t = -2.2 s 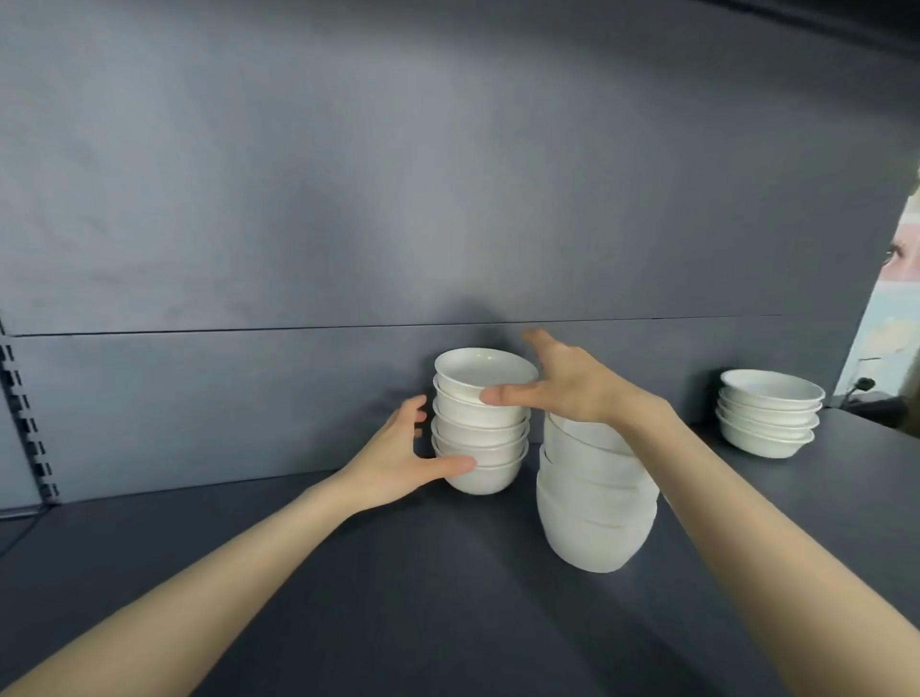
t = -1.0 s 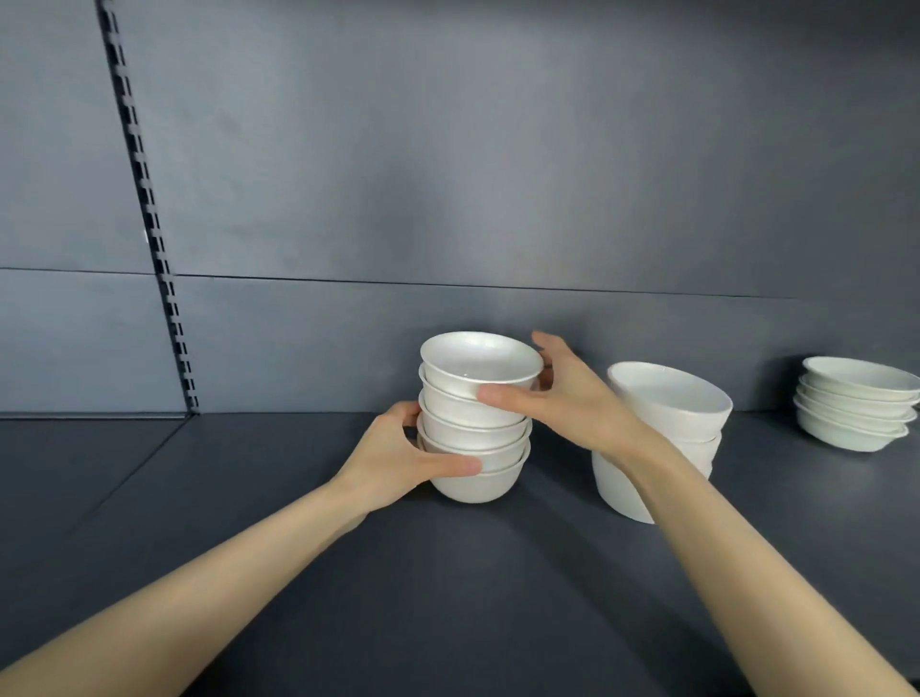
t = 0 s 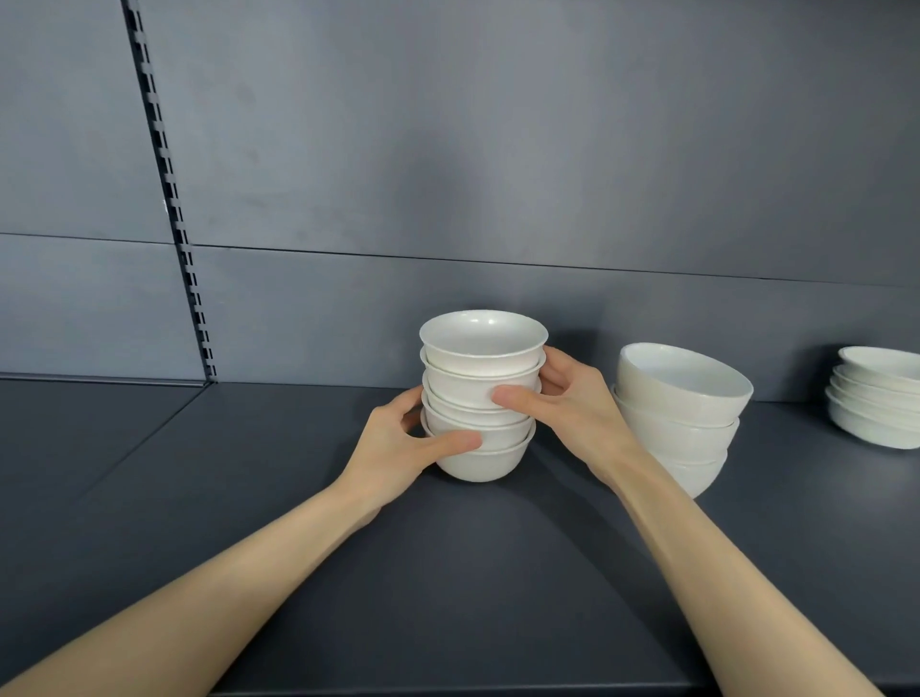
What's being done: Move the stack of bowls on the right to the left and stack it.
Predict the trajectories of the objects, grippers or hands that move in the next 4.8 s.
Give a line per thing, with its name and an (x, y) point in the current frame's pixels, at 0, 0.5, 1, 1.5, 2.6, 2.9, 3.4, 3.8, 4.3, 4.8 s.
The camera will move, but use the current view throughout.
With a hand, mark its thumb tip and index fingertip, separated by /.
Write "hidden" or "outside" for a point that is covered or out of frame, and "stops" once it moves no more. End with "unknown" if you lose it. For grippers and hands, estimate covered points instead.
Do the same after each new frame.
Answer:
stack of five white flared-rim bowls: (482, 395) (481, 396) (482, 396) (483, 396) (458, 369) (313, 344) outside outside outside outside
left hand: (475, 442)/(461, 393) (474, 426)/(450, 367) (472, 412)/(462, 363) (469, 421)/(455, 369) (459, 446)/(432, 370) (318, 448)/(285, 352) outside outside outside outside
right hand: (496, 400)/(502, 348) (502, 384)/(511, 334) (509, 384)/(517, 343) (510, 372)/(513, 337) (470, 371)/(487, 304) (333, 340)/(360, 250) unknown

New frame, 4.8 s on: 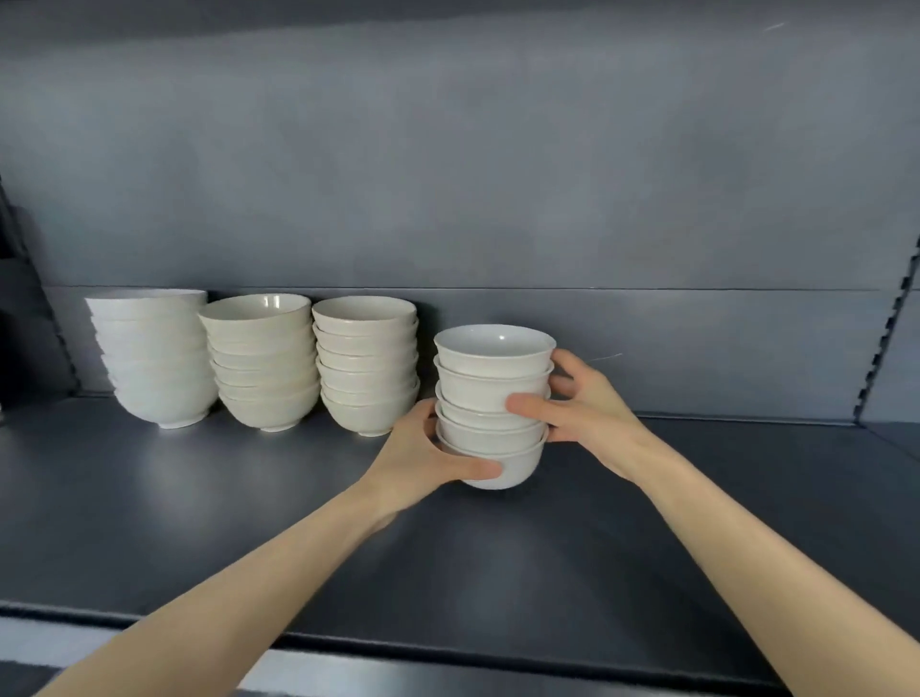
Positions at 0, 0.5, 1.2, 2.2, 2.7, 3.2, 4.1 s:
stack of five white flared-rim bowls: (492, 407) (474, 399) (467, 377) (463, 370) (465, 370) (463, 372) hidden
left hand: (496, 471)/(472, 407) (473, 463)/(458, 398) (460, 425)/(440, 399) (449, 410)/(444, 389) (448, 412)/(446, 390) (456, 439)/(453, 430) outside
right hand: (506, 404)/(517, 350) (481, 403)/(507, 351) (477, 381)/(501, 333) (482, 374)/(498, 337) (484, 375)/(497, 342) (524, 388)/(538, 372) outside

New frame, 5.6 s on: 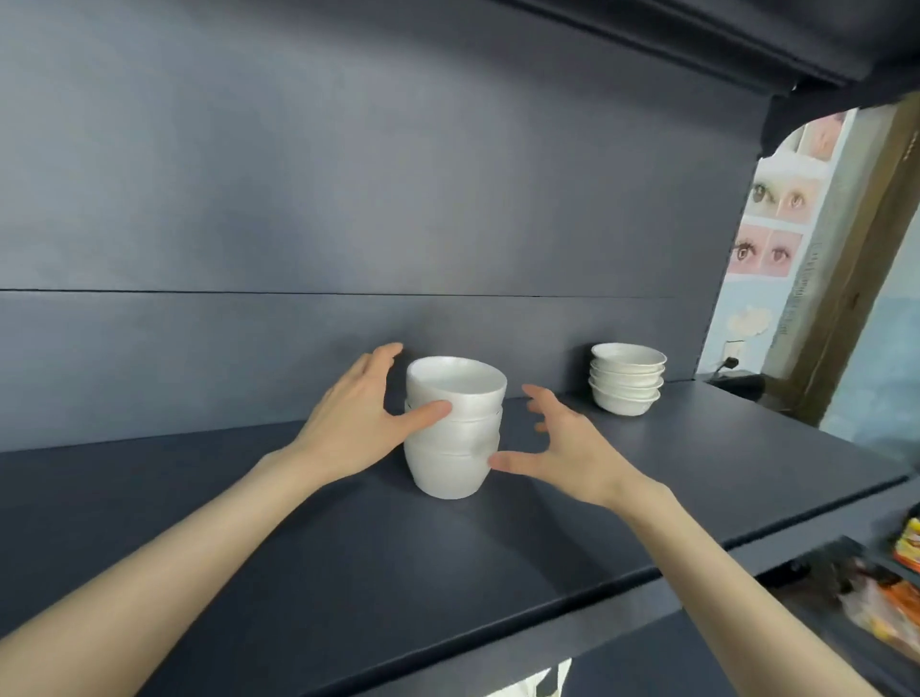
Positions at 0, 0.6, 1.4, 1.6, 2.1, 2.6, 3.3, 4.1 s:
stack of three deep white bowls: (453, 427) (454, 424) (452, 426) (452, 426) (394, 406) outside hidden outside
left hand: (450, 405)/(404, 338) (471, 409)/(424, 349) (467, 423)/(438, 373) (461, 420)/(440, 377) (428, 391)/(383, 338) outside unknown
right hand: (485, 460)/(521, 379) (469, 468)/(458, 411) (468, 473)/(458, 423) (471, 473)/(458, 426) (430, 468)/(411, 403) outside unknown

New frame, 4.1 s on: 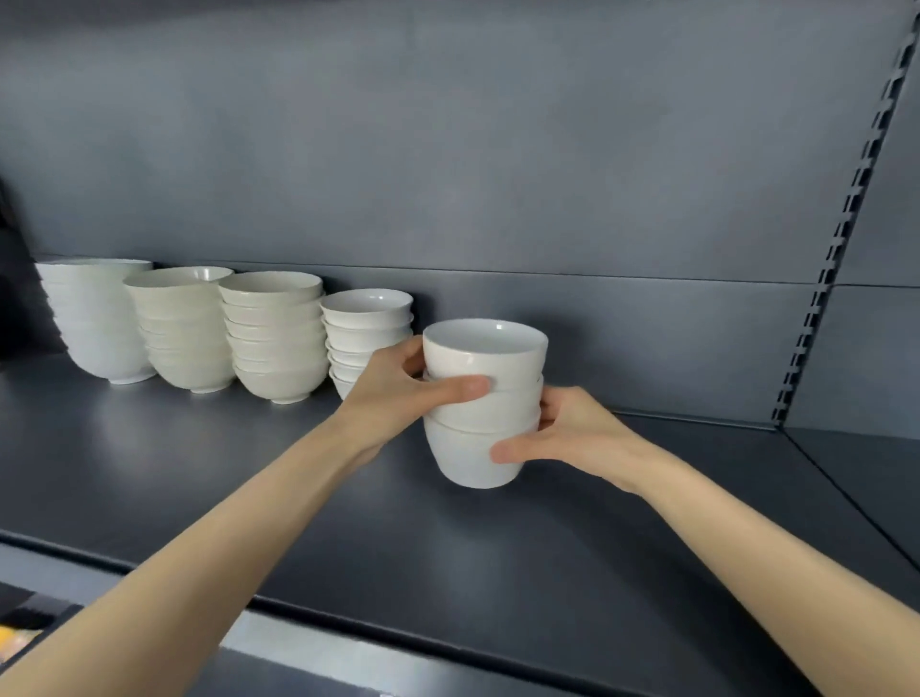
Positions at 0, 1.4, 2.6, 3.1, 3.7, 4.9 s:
stack of three deep white bowls: (483, 402) (464, 375) (467, 365) (457, 356) stops
left hand: (485, 387)/(470, 346) (433, 355)/(411, 360) (434, 361)/(428, 375) (505, 350)/(506, 323) outside unknown
right hand: (495, 455)/(486, 403) (468, 407)/(487, 382) (465, 414)/(484, 366) (584, 381)/(608, 348) outside unknown

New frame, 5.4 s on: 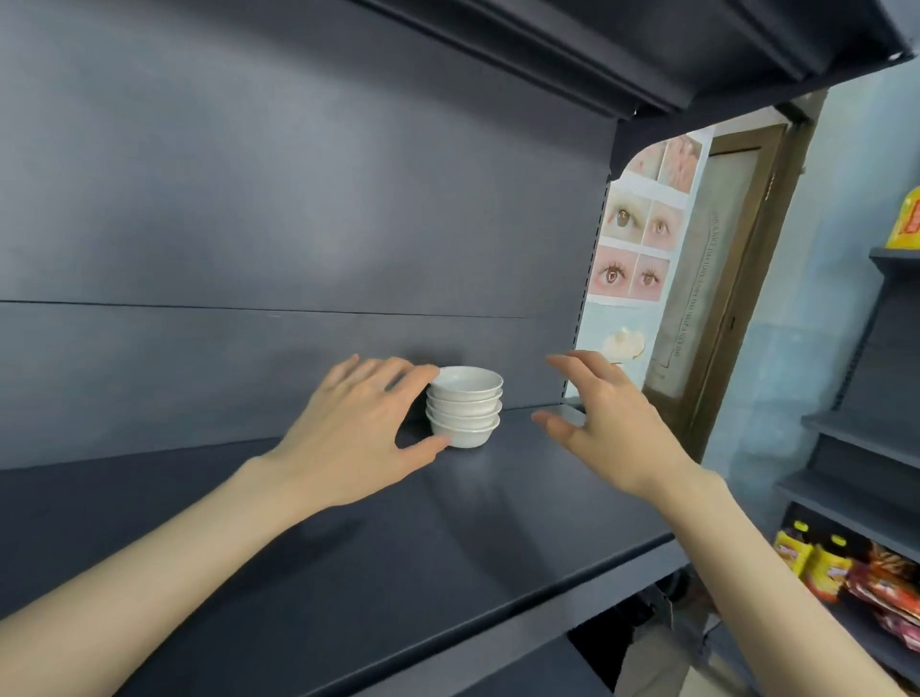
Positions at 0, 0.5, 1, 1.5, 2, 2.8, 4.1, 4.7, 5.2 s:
stack of four shallow white bowls: (464, 405) (464, 405) (463, 404) (464, 405) (452, 409) (68, 508) hidden hidden hidden
left hand: (444, 437)/(426, 385) (450, 425)/(423, 372) (480, 419)/(445, 395) (485, 420)/(445, 396) (481, 428)/(436, 399) (80, 573)/(1, 506) unknown
right hand: (532, 405)/(544, 349) (491, 395)/(500, 355) (476, 399)/(474, 369) (482, 401)/(481, 373) (480, 404)/(472, 386) (98, 504)/(103, 442) unknown

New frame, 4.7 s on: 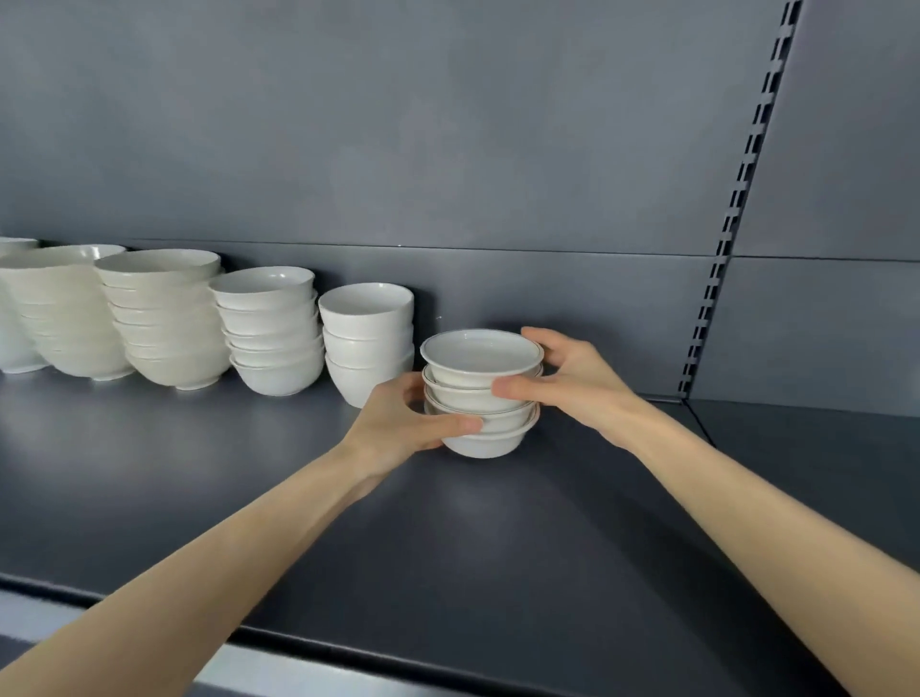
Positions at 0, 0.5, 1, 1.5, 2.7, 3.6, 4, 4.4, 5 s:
stack of four shallow white bowls: (482, 392) (467, 368) stops
left hand: (479, 423)/(463, 384) (469, 396)/(456, 359) (459, 392)/(448, 371) (461, 383)/(457, 361) (453, 378)/(451, 340) (453, 379)/(447, 332) (450, 380)/(451, 338) stops
right hand: (494, 389)/(515, 353) (479, 370)/(490, 325) (467, 364)/(491, 318) (474, 363)/(492, 322) (479, 358)/(490, 316) (482, 363)/(496, 319) (481, 363)/(501, 322) (478, 360)/(500, 323) (474, 357)/(495, 319)

